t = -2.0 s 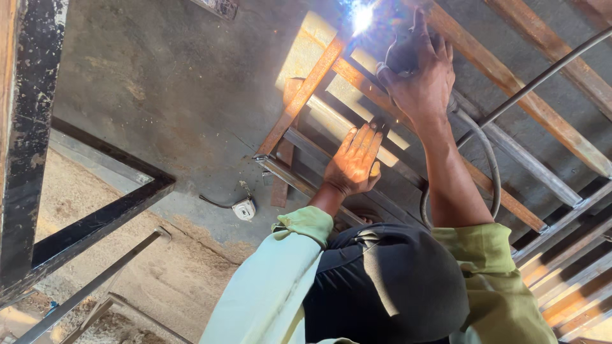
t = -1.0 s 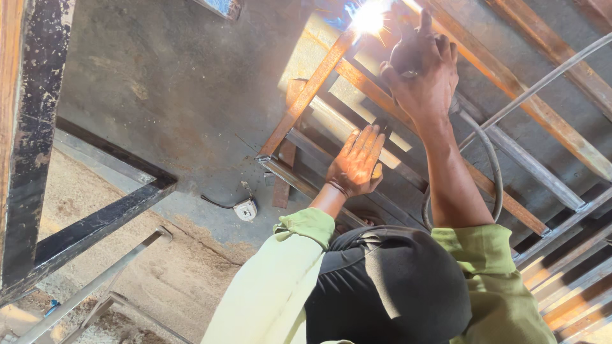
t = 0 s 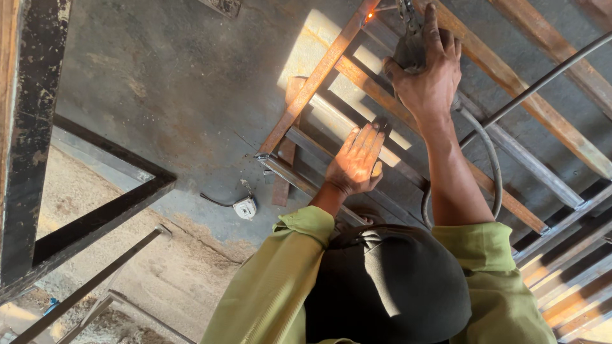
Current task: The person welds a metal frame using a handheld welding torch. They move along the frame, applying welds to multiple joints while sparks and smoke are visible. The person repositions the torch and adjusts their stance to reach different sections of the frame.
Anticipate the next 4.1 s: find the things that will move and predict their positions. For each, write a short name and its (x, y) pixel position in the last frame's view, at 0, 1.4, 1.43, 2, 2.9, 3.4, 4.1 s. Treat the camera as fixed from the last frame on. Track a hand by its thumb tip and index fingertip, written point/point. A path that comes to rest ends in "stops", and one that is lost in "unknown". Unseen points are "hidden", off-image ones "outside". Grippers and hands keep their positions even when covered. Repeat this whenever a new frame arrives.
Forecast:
right hand: (389, 68)/(434, 10) (383, 73)/(425, 15) (384, 73)/(425, 15) (384, 72)/(423, 15) (384, 71)/(427, 12) (382, 72)/(421, 14) (382, 74)/(420, 16)

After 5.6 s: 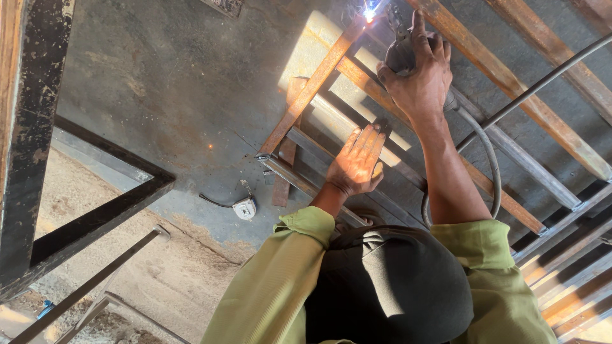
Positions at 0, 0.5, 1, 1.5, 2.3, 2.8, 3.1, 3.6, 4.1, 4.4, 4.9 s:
welding torch (electrode holder with cable): (402, 51) (402, 51) (402, 51) (402, 50) (400, 52) (398, 54) (427, 36) (497, 39) (452, 108) (454, 112) (438, 88)
left hand: (380, 167)/(380, 134) (379, 164)/(380, 134) (381, 169)/(382, 135) (380, 170)/(381, 133) (380, 167)/(381, 134) (379, 163)/(382, 134) (379, 164)/(383, 135) (374, 160)/(379, 131) (383, 169)/(380, 138) (373, 171)/(359, 137) (352, 206)/(349, 178)
right hand: (383, 69)/(422, 13) (384, 67)/(423, 12) (384, 67)/(423, 11) (388, 66)/(420, 13) (383, 66)/(420, 12) (383, 69)/(416, 16) (401, 57)/(454, 9) (463, 47)/(473, 33) (436, 142)/(477, 80) (439, 154)/(463, 90) (411, 123)/(448, 51)

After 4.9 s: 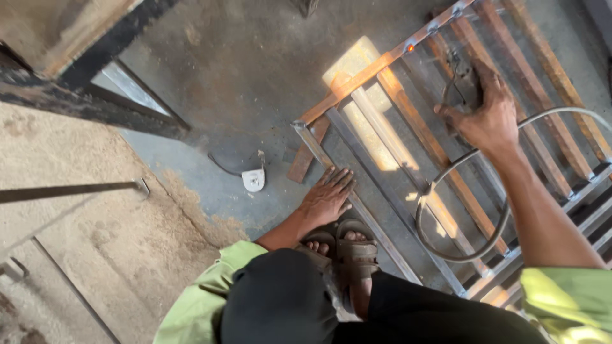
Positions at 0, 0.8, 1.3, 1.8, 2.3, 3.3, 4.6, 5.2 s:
welding torch (electrode holder with cable): (466, 84) (410, 88) (410, 86) (410, 89) (413, 87) (407, 90) stops
left hand: (352, 203)/(353, 176) (342, 213)/(342, 186) stops
right hand: (439, 110)/(477, 59) (396, 105)/(423, 67) (395, 105)/(422, 68) (395, 106)/(421, 68) (398, 101)/(425, 65) (394, 107)/(418, 68) (389, 107)/(416, 70) (391, 105)/(414, 73)

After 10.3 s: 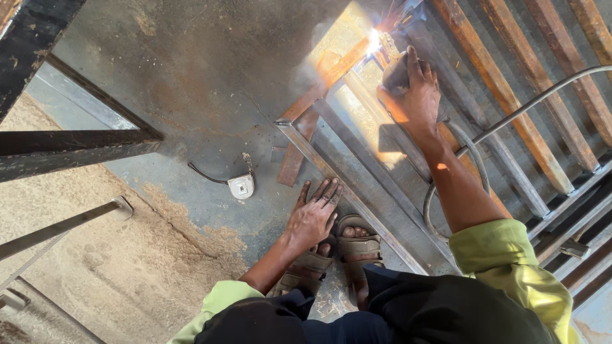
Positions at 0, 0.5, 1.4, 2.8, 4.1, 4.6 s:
welding torch (electrode holder with cable): (397, 73) (397, 73) (390, 89) (381, 88) (374, 90) (375, 90)
right hand: (379, 90)/(413, 44) (380, 90)/(413, 45) (373, 102)/(403, 65) (368, 106)/(391, 75) (364, 107)/(384, 79) (363, 106)/(383, 80)

